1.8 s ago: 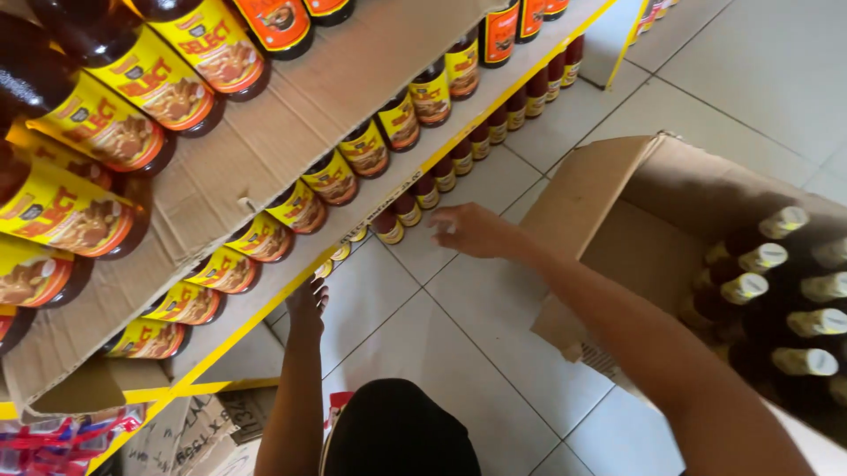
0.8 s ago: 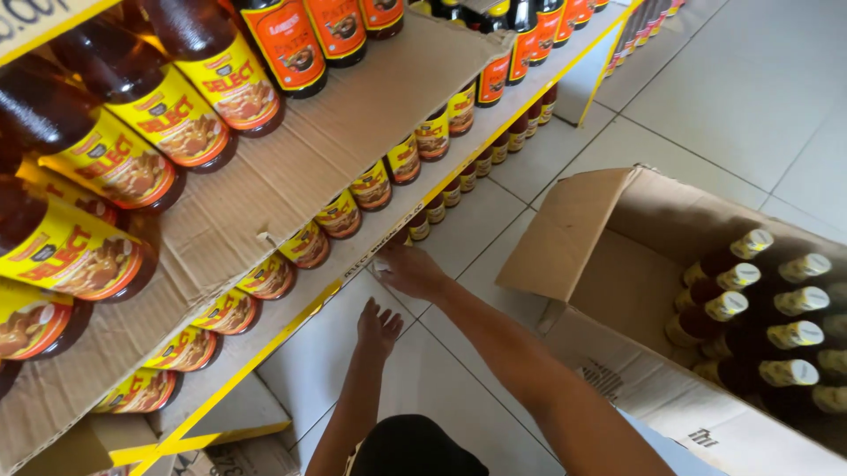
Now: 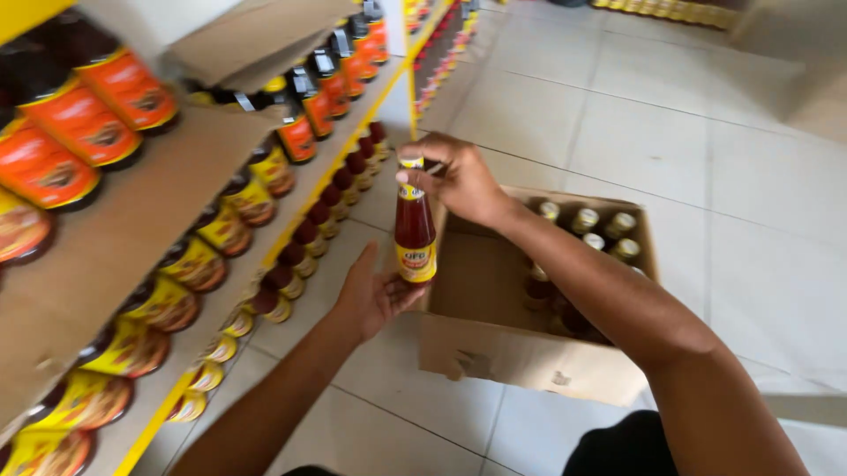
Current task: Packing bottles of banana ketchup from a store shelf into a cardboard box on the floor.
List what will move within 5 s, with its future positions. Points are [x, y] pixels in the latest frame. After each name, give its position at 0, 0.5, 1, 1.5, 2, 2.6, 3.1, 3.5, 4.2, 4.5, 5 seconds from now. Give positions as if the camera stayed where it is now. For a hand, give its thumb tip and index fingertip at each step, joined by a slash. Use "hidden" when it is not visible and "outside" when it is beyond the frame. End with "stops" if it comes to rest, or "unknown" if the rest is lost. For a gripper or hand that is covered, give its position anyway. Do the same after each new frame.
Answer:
banana ketchup bottle with yellow label: [414, 227] [513, 229] [530, 262] [534, 284] [540, 290] stops
banana ketchup bottle with yellow label: [269, 304] [269, 304] [269, 304] [269, 304] [269, 304] [269, 304] [269, 304] [269, 304] [289, 282] [297, 274] [320, 303]
left hand: [367, 243]/[413, 269] [461, 227]/[492, 260] [487, 246]/[498, 273] [508, 252]/[519, 274] [511, 250]/[535, 272] [510, 243]/[510, 263] [455, 196]/[467, 212] [330, 280]/[341, 282] [250, 345]/[273, 335] [257, 343]/[283, 334] [296, 334]/[325, 333]
right hand: [401, 180]/[398, 157] [515, 192]/[524, 177] [535, 238]/[546, 222] [533, 277]/[542, 263] [538, 287]/[538, 270] [554, 210]/[561, 220] [516, 190]/[514, 198] [432, 233]/[421, 232] [258, 303]/[255, 282] [269, 301]/[257, 290] [315, 289]/[309, 272]

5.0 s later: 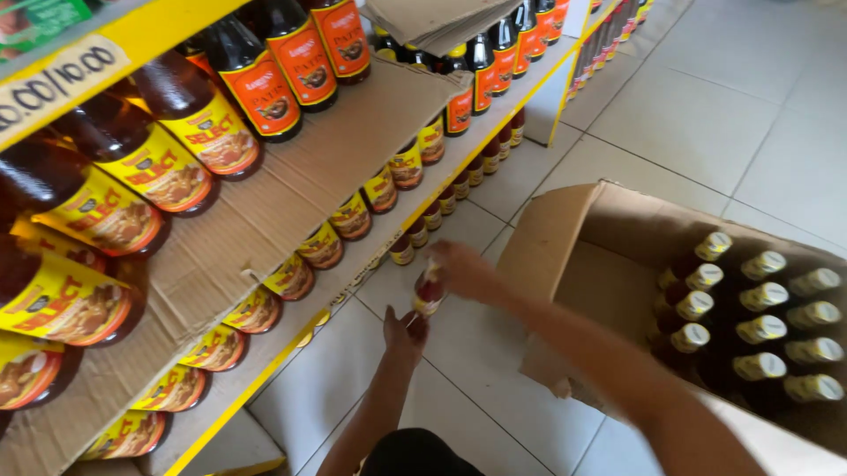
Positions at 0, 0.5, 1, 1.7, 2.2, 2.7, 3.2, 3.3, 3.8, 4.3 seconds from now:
banana ketchup bottle with yellow label: [429, 288] [610, 210] [710, 201] [645, 231] [645, 247] [658, 247] [665, 239] stops
left hand: [387, 307]/[411, 312] [521, 218]/[562, 254] [615, 198]/[638, 229] [600, 215]/[598, 241] [620, 222]/[621, 236] [639, 220]/[649, 238] [635, 220]/[633, 232] [635, 219]/[630, 232] [613, 185]/[615, 201] [427, 249]/[440, 252]
right hand: [431, 274]/[427, 256] [660, 169]/[687, 145] [804, 160]/[835, 153] [675, 205]/[695, 189] [659, 234]/[668, 218] [670, 236]/[676, 219] [713, 220]/[710, 215] [714, 225]/[711, 219] [688, 215]/[673, 207] [538, 267]/[531, 260]

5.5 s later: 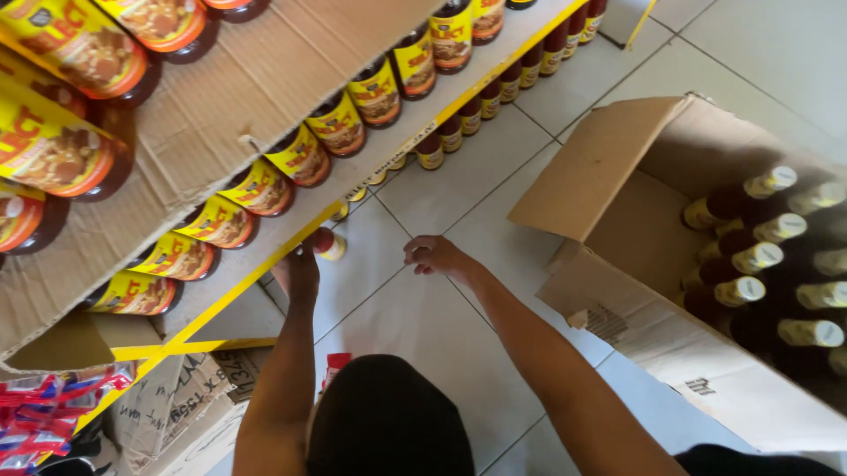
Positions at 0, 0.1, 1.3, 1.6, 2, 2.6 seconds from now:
banana ketchup bottle with yellow label: [324, 243] [353, 248] [747, 159] [739, 191] [730, 202] [751, 207]
left hand: [307, 234]/[294, 227] [335, 227]/[320, 223] [806, 119]/[786, 80] [777, 171]/[766, 140] [750, 199]/[747, 174] [760, 208]/[762, 182]
right hand: [411, 259]/[406, 257] [418, 262]/[413, 260] [690, 199]/[683, 190] [672, 206]/[671, 198] [670, 214]/[670, 206] [699, 201]/[689, 187]

